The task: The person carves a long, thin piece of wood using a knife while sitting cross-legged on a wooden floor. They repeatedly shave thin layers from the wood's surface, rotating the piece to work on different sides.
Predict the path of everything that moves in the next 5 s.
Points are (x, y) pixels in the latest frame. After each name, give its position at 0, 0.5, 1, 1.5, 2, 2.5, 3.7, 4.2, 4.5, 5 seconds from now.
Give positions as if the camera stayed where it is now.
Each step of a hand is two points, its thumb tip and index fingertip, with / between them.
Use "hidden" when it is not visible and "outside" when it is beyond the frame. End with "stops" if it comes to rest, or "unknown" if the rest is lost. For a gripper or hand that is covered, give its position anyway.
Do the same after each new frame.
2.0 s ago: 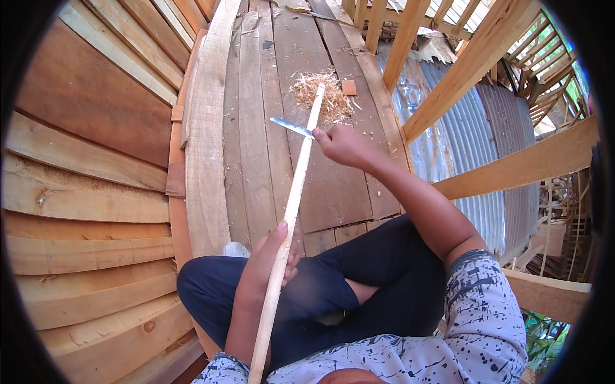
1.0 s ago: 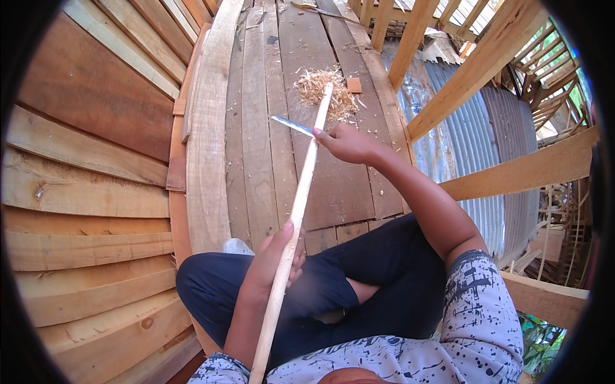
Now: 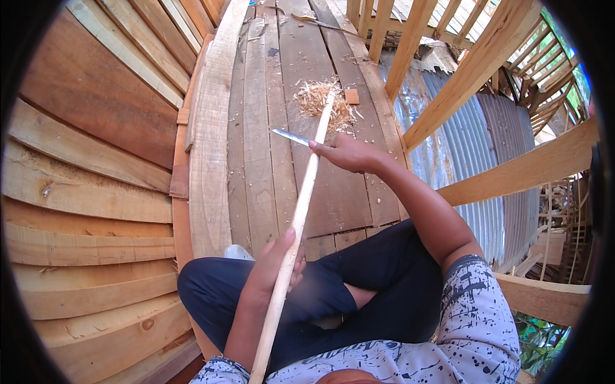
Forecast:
long pale wooden stick: (297, 227) (296, 225) (295, 227) (296, 229) (298, 228) (294, 232) (287, 234) stops
steel carving knife: (304, 141) (302, 140) (302, 146) (303, 154) (300, 156) (291, 162) (274, 208) (273, 207) (278, 206) (315, 124)
left hand: (291, 228)/(306, 243) (289, 226)/(304, 241) (290, 225)/(304, 240) (291, 228)/(305, 240) (293, 228)/(307, 240) (290, 225)/(305, 237) (279, 216)/(300, 232) (277, 219)/(300, 224) stops
right hand: (312, 145)/(336, 168) (309, 144)/(335, 168) (308, 147)/(337, 173) (309, 153)/(342, 171) (307, 157)/(340, 181) (299, 164)/(338, 180) (285, 201)/(327, 219) (286, 198)/(324, 220) (287, 196)/(328, 215) (328, 136)/(336, 139)

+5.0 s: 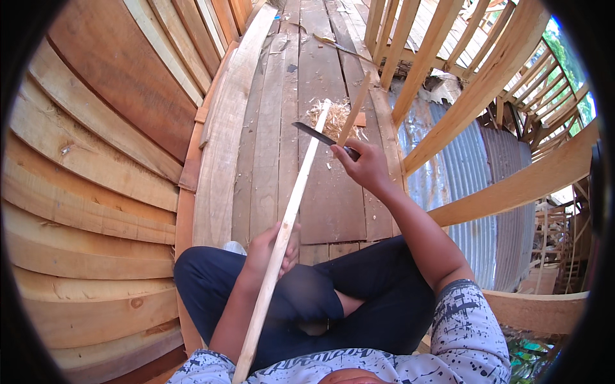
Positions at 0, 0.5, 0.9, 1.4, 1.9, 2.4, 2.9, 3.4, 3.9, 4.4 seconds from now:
steel carving knife: (324, 138) (375, 126) (362, 135) (366, 126) (367, 99) (327, 139) (308, 149) (307, 148) (314, 147) (308, 157)
thin wood splinter: (354, 110) (380, 114) (361, 127) (358, 129) (342, 119) stops
left hand: (279, 220)/(300, 229) (275, 221)/(298, 229) (277, 222)/(298, 231) (279, 220)/(302, 230) (267, 220)/(291, 229) (290, 223)/(309, 234) (289, 230)/(301, 235) (279, 228)/(292, 232) (276, 222)/(290, 240) (275, 231)/(281, 250)
right hand: (334, 149)/(341, 154) (378, 140)/(382, 139) (369, 147)/(374, 147) (368, 141)/(383, 137) (371, 104)/(382, 105) (342, 144)/(354, 165) (321, 150)/(334, 172) (314, 155)/(328, 176) (323, 149)/(338, 172) (322, 157)/(335, 177)

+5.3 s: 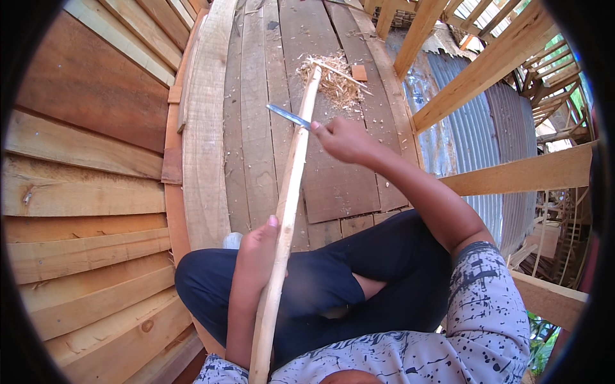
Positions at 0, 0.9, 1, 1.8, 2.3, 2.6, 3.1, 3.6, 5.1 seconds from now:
long pale wooden stick: (286, 216) (289, 219) (286, 217) (285, 214) (286, 213) (282, 213) (265, 205) (270, 207) (280, 203)
steel carving knife: (301, 122) (309, 118) (294, 133) (290, 141) (289, 145) (282, 160) (273, 137) (266, 147) (290, 117)
left hand: (273, 213)/(289, 239) (275, 214)/(292, 234) (274, 213)/(292, 233) (273, 215)/(288, 239) (275, 215)/(289, 237) (271, 216)/(286, 237) (254, 215)/(284, 215) (258, 217)/(287, 220) (262, 214)/(290, 223)
right hand: (321, 118)/(337, 141) (313, 125)/(333, 149) (312, 129)/(332, 152) (311, 134)/(326, 150) (309, 140)/(325, 151) (301, 151)/(321, 163) (297, 132)/(312, 153) (288, 143)/(306, 159) (306, 121)/(320, 144)

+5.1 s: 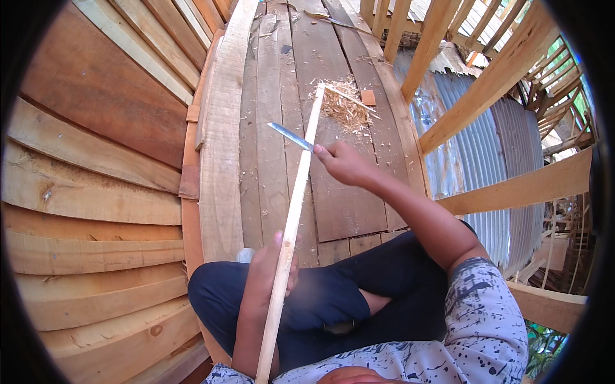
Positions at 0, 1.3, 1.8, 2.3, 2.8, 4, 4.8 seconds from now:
steel carving knife: (303, 143) (311, 130) (295, 140) (302, 140) (304, 145) (318, 132) (306, 143)

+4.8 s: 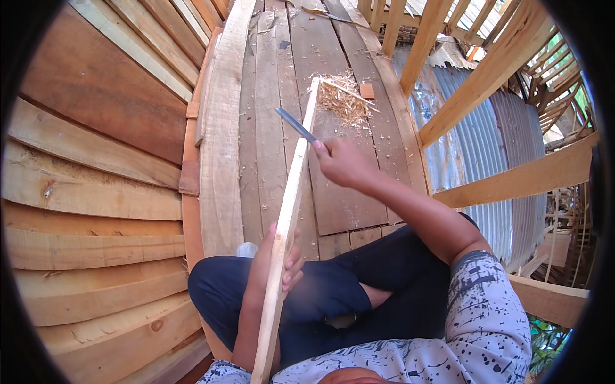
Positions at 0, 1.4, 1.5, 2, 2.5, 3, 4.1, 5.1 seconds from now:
steel carving knife: (305, 133) (292, 146) (292, 133) (306, 124) (278, 164) (283, 167) (279, 169) (306, 132)
right hand: (316, 135)/(329, 155) (313, 139)/(323, 160) (309, 140)/(320, 161) (317, 134)/(329, 156) (301, 157)/(316, 177) (306, 169)/(324, 186) (302, 165)/(318, 182) (308, 151)/(322, 171)

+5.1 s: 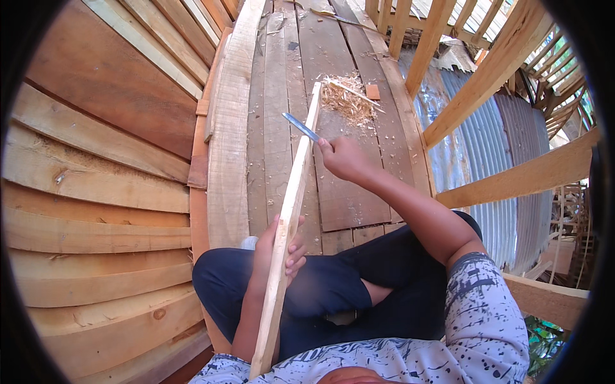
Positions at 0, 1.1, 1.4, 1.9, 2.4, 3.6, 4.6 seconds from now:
steel carving knife: (309, 133) (301, 141) (307, 135) (314, 125) (315, 125) (318, 123) (318, 103)
left hand: (273, 217)/(301, 220) (283, 222)/(308, 225) stops
right hand: (311, 152)/(325, 171) (318, 142)/(331, 163) (321, 138)/(335, 159) (315, 143)/(330, 162) (317, 141)/(332, 162) (317, 135)/(331, 160) (322, 112)/(345, 142)

